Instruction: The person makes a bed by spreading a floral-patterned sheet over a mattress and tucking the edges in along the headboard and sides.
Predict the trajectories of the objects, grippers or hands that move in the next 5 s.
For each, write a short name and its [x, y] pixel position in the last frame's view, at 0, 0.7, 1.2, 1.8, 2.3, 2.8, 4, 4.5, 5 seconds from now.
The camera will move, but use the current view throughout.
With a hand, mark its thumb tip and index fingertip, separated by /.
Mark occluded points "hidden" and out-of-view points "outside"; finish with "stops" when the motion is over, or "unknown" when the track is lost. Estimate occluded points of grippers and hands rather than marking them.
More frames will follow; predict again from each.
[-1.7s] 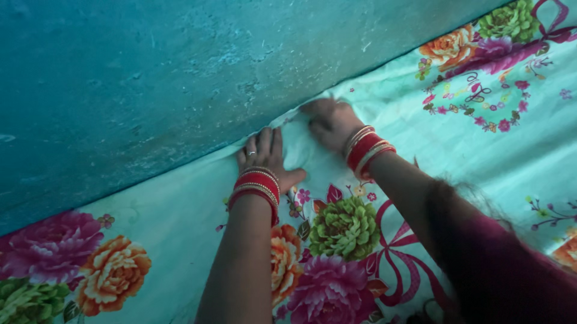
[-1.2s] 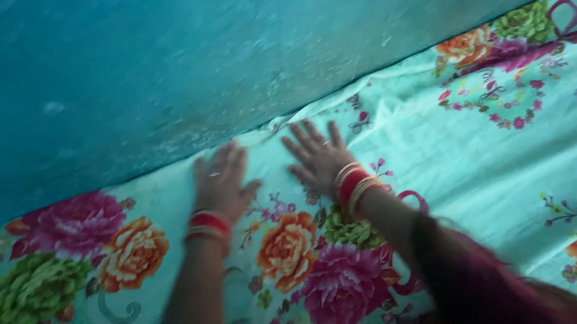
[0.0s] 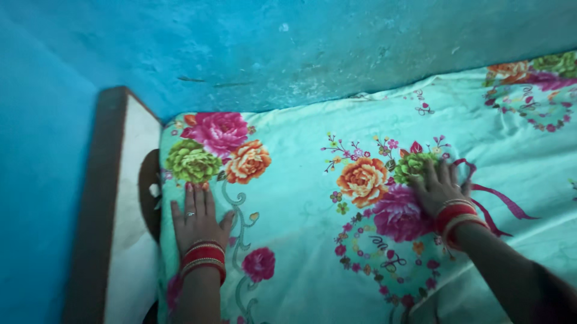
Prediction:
mint green floral bedsheet: [361, 202] [397, 224] [406, 260] [378, 244] [362, 221] [357, 215] [376, 246] [380, 261] [348, 279]
left hand: [232, 211]/[206, 189] [222, 222]/[195, 192] [303, 249]/[285, 218] [315, 256]/[293, 228] [317, 245]/[296, 218] [318, 244]/[296, 218] [326, 291]/[292, 267] [289, 318]/[251, 289] outside
right hand: [411, 178]/[428, 154] [429, 264]/[447, 225] [353, 264]/[366, 224] [371, 266]/[382, 229] [374, 259]/[385, 224] [371, 253]/[381, 218] [358, 249]/[370, 213] [337, 236]/[348, 203] outside

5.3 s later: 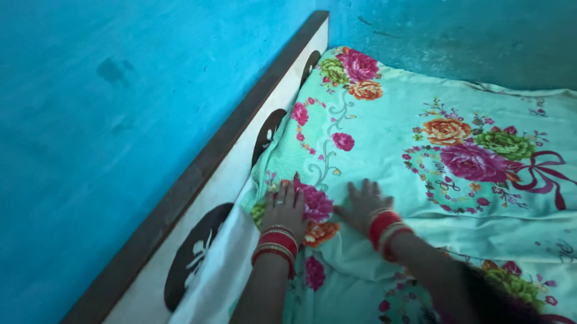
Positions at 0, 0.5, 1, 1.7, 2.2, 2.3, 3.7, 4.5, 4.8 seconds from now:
mint green floral bedsheet: [415, 198] [433, 204] [449, 219] [456, 228] [491, 241] [507, 254] [530, 296] outside outside
left hand: [309, 220]/[299, 189] [338, 255]/[329, 211] [364, 251]/[356, 212] [374, 238]/[362, 204] [371, 274]/[356, 233] [384, 285]/[367, 242] outside outside outside
right hand: [337, 209]/[352, 183] [393, 296]/[396, 230] [391, 295]/[392, 235] [404, 283]/[400, 224] [413, 270]/[423, 234] [416, 281]/[427, 243] outside outside outside

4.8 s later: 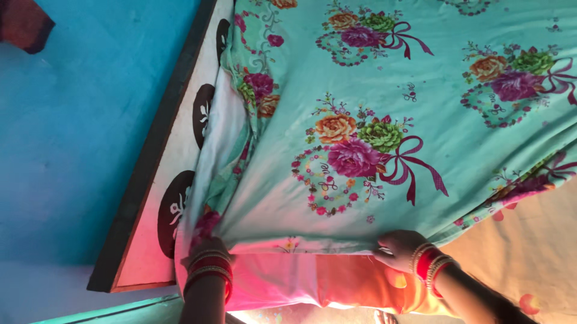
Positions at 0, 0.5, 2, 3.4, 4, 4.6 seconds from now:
mint green floral bedsheet: [388, 117] [387, 123] [336, 102] [358, 137] [382, 149] [380, 147]
left hand: [228, 251]/[207, 234] [253, 227]/[241, 214] [217, 207]/[216, 196] [227, 191]/[221, 167] [273, 184]/[265, 153] [293, 207]/[280, 175]
right hand: [377, 254]/[388, 250] [340, 229]/[343, 217] [238, 171]/[248, 167] [230, 179]/[233, 162] [344, 175]/[362, 146] [372, 196]/[386, 168]

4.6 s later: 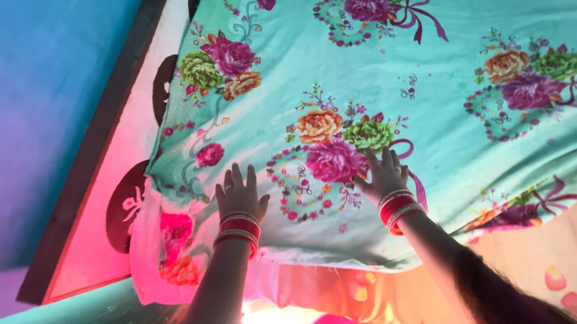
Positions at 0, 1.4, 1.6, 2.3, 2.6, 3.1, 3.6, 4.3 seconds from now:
mint green floral bedsheet: [361, 126] [353, 106] [351, 107] [348, 128] [349, 135] [342, 135] [334, 141] [333, 128]
left hand: [266, 198]/[249, 164] [206, 186]/[198, 167] [204, 195]/[189, 170] [187, 213]/[172, 226] [190, 226]/[178, 240] [191, 231]/[180, 244] [187, 229]/[177, 242] [214, 215]/[162, 192]
right hand: [353, 179]/[370, 148] [375, 198]/[377, 187] [374, 199]/[376, 193] [355, 251]/[364, 254] [355, 265]/[366, 265] [360, 278]/[366, 273] [358, 297]/[363, 288] [356, 233]/[364, 186]

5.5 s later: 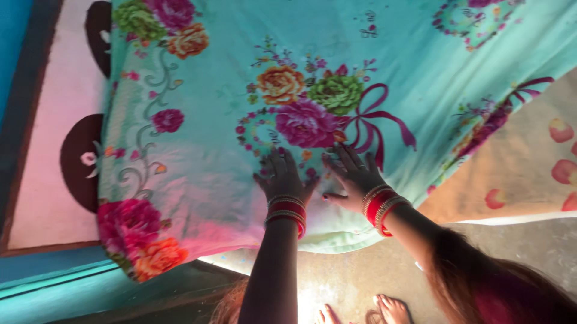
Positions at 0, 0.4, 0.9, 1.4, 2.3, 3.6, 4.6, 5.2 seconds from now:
mint green floral bedsheet: [298, 117] [289, 140] [289, 140] [289, 140] [289, 140] [385, 41] [433, 22] [453, 79]
left hand: [321, 179]/[288, 149] [378, 215]/[357, 178] [433, 256]/[415, 212] [493, 232]/[480, 187] [476, 163]/[464, 124] [508, 83]/[495, 49] outside/[567, 155] outside
right hand: [327, 198]/[325, 154] [379, 226]/[374, 182] [444, 256]/[445, 214] [523, 252]/[535, 212] [500, 160]/[514, 123] [495, 75]/[499, 45] outside outside

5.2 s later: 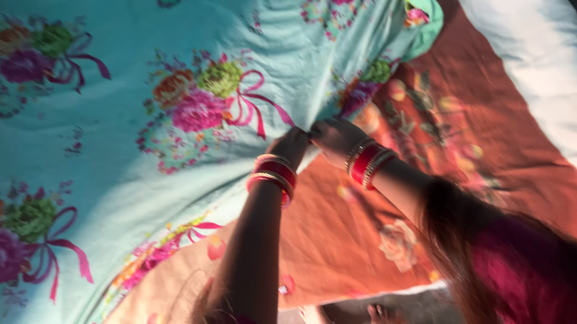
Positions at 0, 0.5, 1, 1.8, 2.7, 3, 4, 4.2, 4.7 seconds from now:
mint green floral bedsheet: [176, 121] [220, 173] [221, 186] [203, 197] [212, 219] [224, 219] [221, 244] [220, 242] [213, 241]
left hand: [303, 144]/[306, 139] [329, 159]/[318, 152] [329, 173]/[332, 165] [320, 190]/[314, 176] [332, 215]/[310, 219] [351, 227]/[323, 222] [320, 257]/[299, 257] [332, 264]/[312, 260] [312, 234]/[278, 232]
right hand: [323, 147]/[316, 143] [339, 153]/[326, 144] [375, 135]/[364, 128] [379, 152]/[364, 152] [389, 170]/[405, 157] [406, 186]/[413, 168] [384, 221]/[371, 196] [398, 221]/[374, 191] [364, 211]/[351, 173]

